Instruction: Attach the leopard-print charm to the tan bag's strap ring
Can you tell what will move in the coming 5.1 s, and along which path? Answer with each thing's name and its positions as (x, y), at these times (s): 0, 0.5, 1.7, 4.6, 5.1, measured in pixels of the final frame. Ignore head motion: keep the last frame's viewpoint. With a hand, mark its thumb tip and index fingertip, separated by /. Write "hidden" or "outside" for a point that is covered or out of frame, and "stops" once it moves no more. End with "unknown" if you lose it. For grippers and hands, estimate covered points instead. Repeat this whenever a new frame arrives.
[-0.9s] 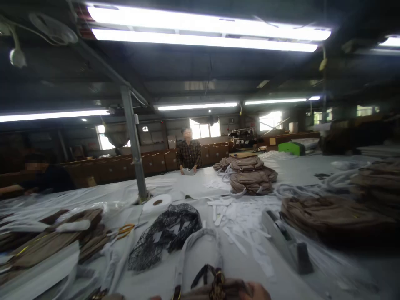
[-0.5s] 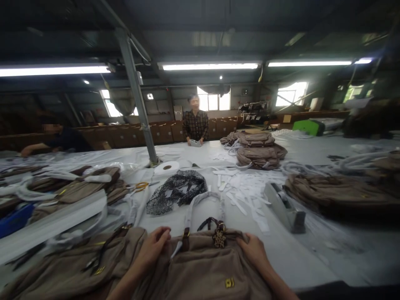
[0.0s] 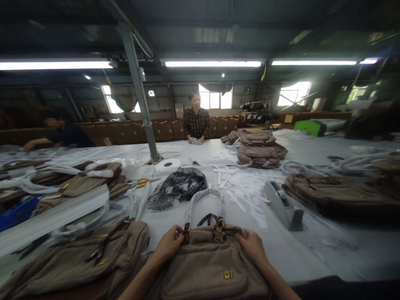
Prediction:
tan handbag with white-wrapped handles: (209, 265) (214, 255) (218, 262) (209, 264) (195, 270)
leopard-print charm with gold ring: (219, 232) (218, 232) (215, 234) (216, 237) (223, 245)
left hand: (181, 237)/(182, 235) (215, 222)/(212, 230) (214, 225)/(211, 225) (217, 229)/(217, 225) (228, 294)/(237, 285)

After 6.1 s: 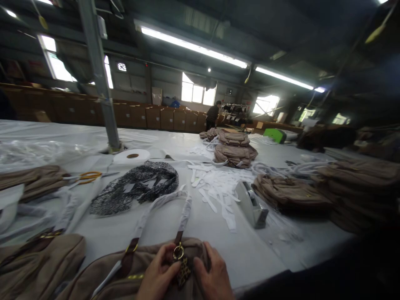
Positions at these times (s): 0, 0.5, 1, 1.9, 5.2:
tan handbag with white-wrapped handles: (144, 273) (158, 267) (141, 299) outside hidden
bundle of clear plastic ties: (281, 227) (281, 227) (281, 227) (281, 227) (268, 213)
left hand: (181, 259)/(178, 247) (175, 253)/(175, 246) (161, 278)/(161, 267) (39, 296)/(51, 291) (218, 217)/(214, 211)
right hand: (204, 253)/(207, 240) (232, 221)/(232, 222) (236, 219)/(235, 216) (173, 266)/(171, 263) (273, 223)/(274, 215)

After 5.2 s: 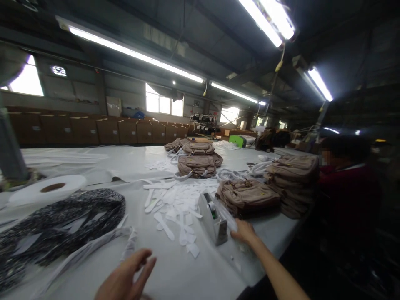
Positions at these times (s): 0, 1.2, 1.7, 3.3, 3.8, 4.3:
bundle of clear plastic ties: (230, 222) (199, 214) (191, 248) (189, 244) stops
left hand: (164, 253)/(163, 244) (178, 256)/(176, 229) (185, 253)/(186, 224) (149, 261)/(157, 260) unknown
right hand: (235, 232)/(235, 223) (205, 226)/(204, 225) (200, 229)/(195, 227) outside outside outside

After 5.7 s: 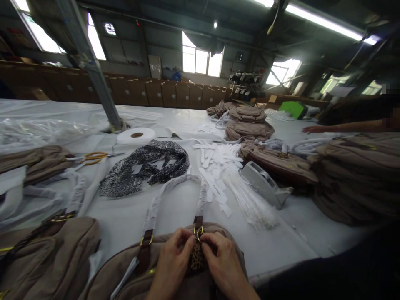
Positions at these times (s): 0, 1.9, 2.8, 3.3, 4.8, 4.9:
leopard-print charm with gold ring: (198, 253) (205, 258) (205, 260) (205, 260) (202, 257) (202, 257)
left hand: (196, 235)/(195, 241) (200, 250)/(199, 254) (201, 248)/(202, 255) (203, 247)/(203, 253) (200, 247)/(192, 254) (199, 246)/(194, 254)
right hand: (207, 242)/(198, 241) (210, 252)/(209, 248) (209, 256)/(206, 244) (210, 246)/(204, 249) (207, 255)/(203, 249) (206, 254)/(204, 248)

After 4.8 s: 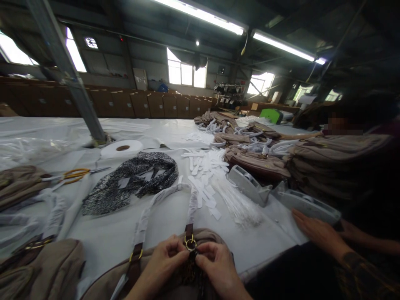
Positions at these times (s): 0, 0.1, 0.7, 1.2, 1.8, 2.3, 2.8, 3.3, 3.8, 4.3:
left hand: (190, 251)/(183, 259) (190, 250)/(185, 259) (193, 248)/(191, 258) (192, 247)/(193, 255) (189, 251)/(195, 260) (185, 248)/(193, 245) (186, 249)/(194, 251) (178, 250)/(182, 257) (186, 248)/(196, 246) (196, 245)/(194, 253)
right hand: (197, 258)/(194, 253) (197, 258)/(194, 253) (198, 253)/(195, 250) (196, 244)/(196, 253) (196, 252)/(195, 252) (196, 239)/(195, 246) (197, 242)/(198, 246) (208, 229)/(204, 235) (207, 227)/(206, 225) (204, 241)/(204, 240)

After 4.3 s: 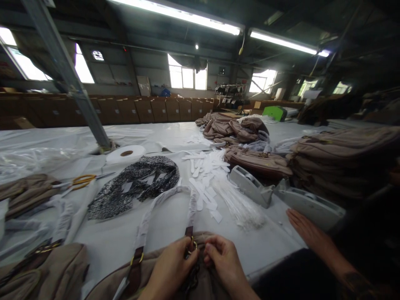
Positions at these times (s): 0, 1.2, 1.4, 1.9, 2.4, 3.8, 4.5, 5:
leopard-print charm with gold ring: (194, 263) (194, 264) (199, 265) (195, 267) (191, 268) (189, 274) (184, 279) (193, 263)
left hand: (195, 248)/(193, 255) (190, 232)/(191, 243) (194, 232)/(194, 243) (209, 240)/(204, 251) (195, 229)/(190, 243) (190, 228)/(186, 241) (188, 227)/(186, 239) (188, 253)/(189, 250)
right hand: (203, 243)/(204, 243) (198, 237)/(195, 232) (196, 239)/(193, 241) (203, 265)/(197, 268) (208, 240)/(203, 253) (207, 242)/(198, 249) (200, 249)/(190, 251) (200, 248)/(196, 244)

